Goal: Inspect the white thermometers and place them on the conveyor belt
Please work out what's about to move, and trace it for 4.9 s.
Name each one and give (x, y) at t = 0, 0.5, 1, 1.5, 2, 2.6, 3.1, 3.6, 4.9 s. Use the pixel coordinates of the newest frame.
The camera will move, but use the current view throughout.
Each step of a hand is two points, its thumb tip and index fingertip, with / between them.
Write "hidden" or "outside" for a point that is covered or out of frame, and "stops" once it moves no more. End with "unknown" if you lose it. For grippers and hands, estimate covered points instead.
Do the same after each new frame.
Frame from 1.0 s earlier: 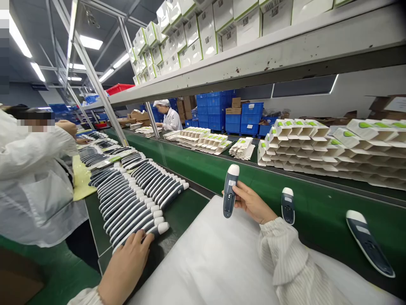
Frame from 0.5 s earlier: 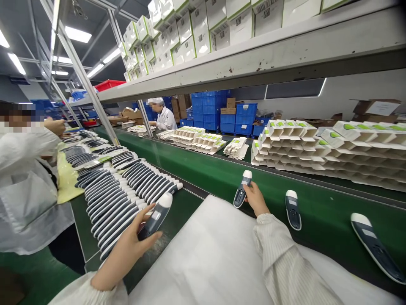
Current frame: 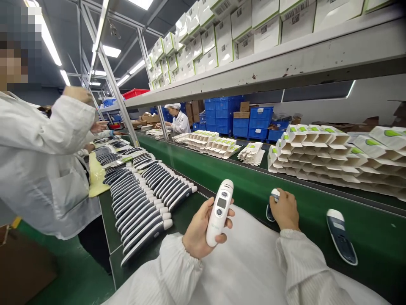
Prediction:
white and navy thermometer: (272, 205) (287, 224) (287, 224) (287, 224) (287, 224) (287, 224) hidden hidden hidden
white and navy thermometer: (219, 213) (224, 210) (231, 207) (270, 206) (293, 222) stops
white and navy thermometer: (146, 240) (146, 240) (149, 239) (181, 217) (213, 215) (219, 220) (230, 200) (214, 108) (214, 108)
white and navy thermometer: (145, 231) (145, 231) (145, 231) (145, 231) (145, 231) (153, 233) (156, 241) (96, 192) (208, 152)
left hand: (216, 198)/(232, 201) (208, 210)/(214, 202) (155, 239)/(160, 228) (191, 197)/(206, 201) (219, 205)/(216, 191) (136, 244)/(146, 233) (154, 251)/(166, 235) (142, 206)/(155, 209) (185, 195)/(191, 198)
right hand: (273, 195)/(275, 190) (227, 202)/(218, 198) (235, 197)/(227, 192) (271, 199)/(272, 200) (220, 207)/(213, 200) (227, 201)/(223, 199) (257, 193)/(260, 191) unknown

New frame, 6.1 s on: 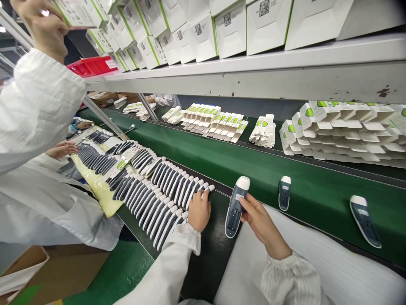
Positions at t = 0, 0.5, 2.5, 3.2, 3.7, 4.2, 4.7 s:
white and navy thermometer: (236, 208) (246, 186) hidden hidden (362, 224) stops
white and navy thermometer: (202, 196) hidden hidden hidden (245, 207) (249, 199) (279, 194)
white and navy thermometer: hidden (199, 200) (199, 200) (200, 200) (206, 198) (211, 199) (220, 218)
right hand: (239, 197)/(233, 194) (248, 182)/(247, 180) unknown

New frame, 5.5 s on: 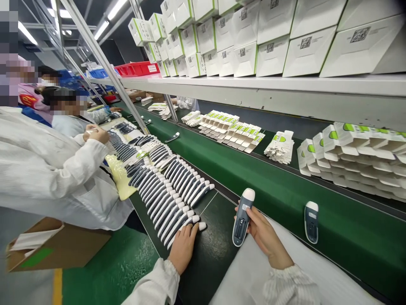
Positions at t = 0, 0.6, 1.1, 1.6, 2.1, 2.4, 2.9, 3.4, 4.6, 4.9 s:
white and navy thermometer: (242, 218) (258, 196) (299, 228) (299, 228) (299, 228) (299, 228) (299, 228) (299, 228) (299, 228) hidden
white and navy thermometer: (189, 231) (201, 229) (208, 232) (224, 230) (262, 194) (272, 201) (276, 208) stops
white and navy thermometer: hidden (181, 233) (181, 233) (183, 228) (198, 228) (201, 220) (218, 223) (237, 201) (267, 204) (267, 204)
white and navy thermometer: hidden hidden hidden hidden (176, 230) (176, 230) (176, 230) (191, 227) (220, 218) (225, 207)
left hand: (187, 236)/(199, 225) (201, 241)/(203, 227) (207, 218)/(220, 223) (190, 233)/(194, 219) (206, 223)/(204, 217) (201, 203)/(218, 208) (202, 219)/(206, 211) (195, 231)/(192, 219) (182, 224)/(187, 212) (179, 227)/(182, 214)
right hand: (246, 208)/(239, 201) (262, 192)/(267, 190) (268, 205)/(269, 203) (231, 218)/(225, 215) (263, 190)/(265, 189) (274, 196)/(280, 194) (225, 215)/(218, 212) (240, 197)/(240, 197) (227, 212)/(222, 208) (229, 203)/(225, 201)

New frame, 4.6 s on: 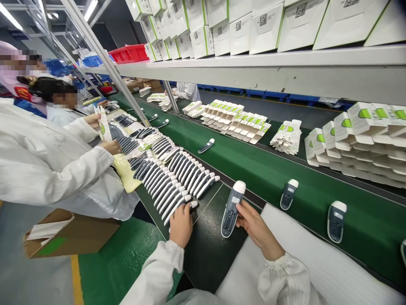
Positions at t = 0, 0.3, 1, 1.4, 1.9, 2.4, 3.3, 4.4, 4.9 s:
white and navy thermometer: (232, 209) (235, 198) (269, 185) outside stops
white and navy thermometer: (184, 209) (186, 210) (207, 208) (218, 208) (228, 202) (256, 225) (230, 233) (319, 216) (329, 189)
white and navy thermometer: (206, 146) (206, 146) (206, 146) (206, 146) (206, 146) (206, 146) (206, 146) (206, 146) (287, 167)
left hand: (189, 214)/(194, 203) (186, 218)/(189, 205) (202, 193)/(220, 194) (217, 202)/(221, 195) (226, 226)/(224, 200) (246, 229)/(252, 227) (223, 239)/(224, 228) (268, 195)/(270, 185) (270, 177)/(268, 174)
right hand: (236, 203)/(230, 199) (237, 194)/(233, 192) (269, 180)/(276, 178) (219, 204)/(216, 200) (226, 200)/(227, 197) (265, 208)/(253, 201) (286, 224)/(281, 221) (305, 205)/(294, 197) (312, 186)/(302, 182)

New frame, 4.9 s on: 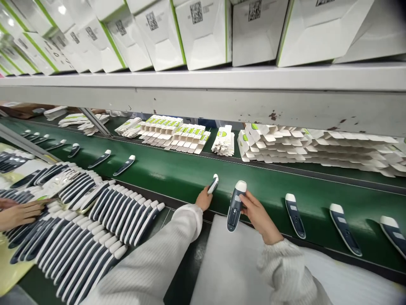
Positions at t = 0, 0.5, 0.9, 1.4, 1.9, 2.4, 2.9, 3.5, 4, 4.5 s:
white and navy thermometer: (235, 206) (249, 199) (274, 238) stops
white and navy thermometer: (213, 185) (211, 205) (211, 215) (219, 201) (237, 192) (252, 219) stops
white and navy thermometer: hidden (147, 223) (147, 223) (147, 225) (177, 236) (189, 226) (218, 196) (218, 211) stops
white and navy thermometer: hidden hidden hidden hidden (132, 229) (139, 221) (153, 218) (172, 224) (185, 235) (173, 257)
left hand: (213, 191)/(212, 188) (213, 215)/(217, 208) (195, 223)/(197, 209) (158, 225)/(160, 213) (182, 213)/(193, 215) (145, 226)/(149, 213) (158, 222)/(157, 213) (181, 217)/(185, 206) (149, 219)/(149, 213) (195, 248)/(197, 261)
right hand: (239, 194)/(234, 191) (251, 191)/(254, 186) (220, 203)/(215, 200) (223, 191)/(222, 192) (232, 192)/(234, 187) (202, 208)/(197, 204) (221, 188)/(226, 183) (186, 214)/(186, 207) (208, 202)/(202, 215) (207, 226)/(196, 240)

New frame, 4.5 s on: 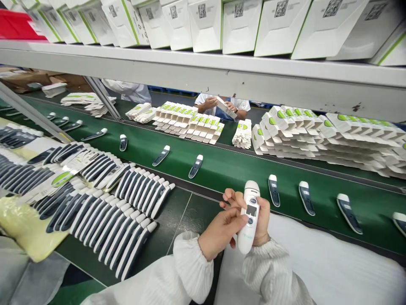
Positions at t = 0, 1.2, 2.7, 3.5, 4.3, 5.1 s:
white and navy thermometer: (249, 216) (254, 182) (280, 190) (280, 190) hidden hidden
white and navy thermometer: (195, 166) (216, 164) (245, 174) stops
white and navy thermometer: (161, 156) (161, 156) (210, 170) (234, 180) (257, 186) (257, 186)
white and navy thermometer: (162, 200) (162, 200) (162, 200) (178, 200) (181, 202) (198, 201)
left hand: (248, 215)/(246, 227) (217, 171)/(217, 167) (213, 183)/(211, 177) (180, 191)/(182, 185) (179, 183)/(197, 179) (177, 187)/(180, 182)
right hand: (259, 198)/(248, 209) (248, 180)/(253, 180) (217, 175)/(215, 174) (236, 176)/(238, 174) (196, 190)/(194, 191) (201, 192)/(195, 190)

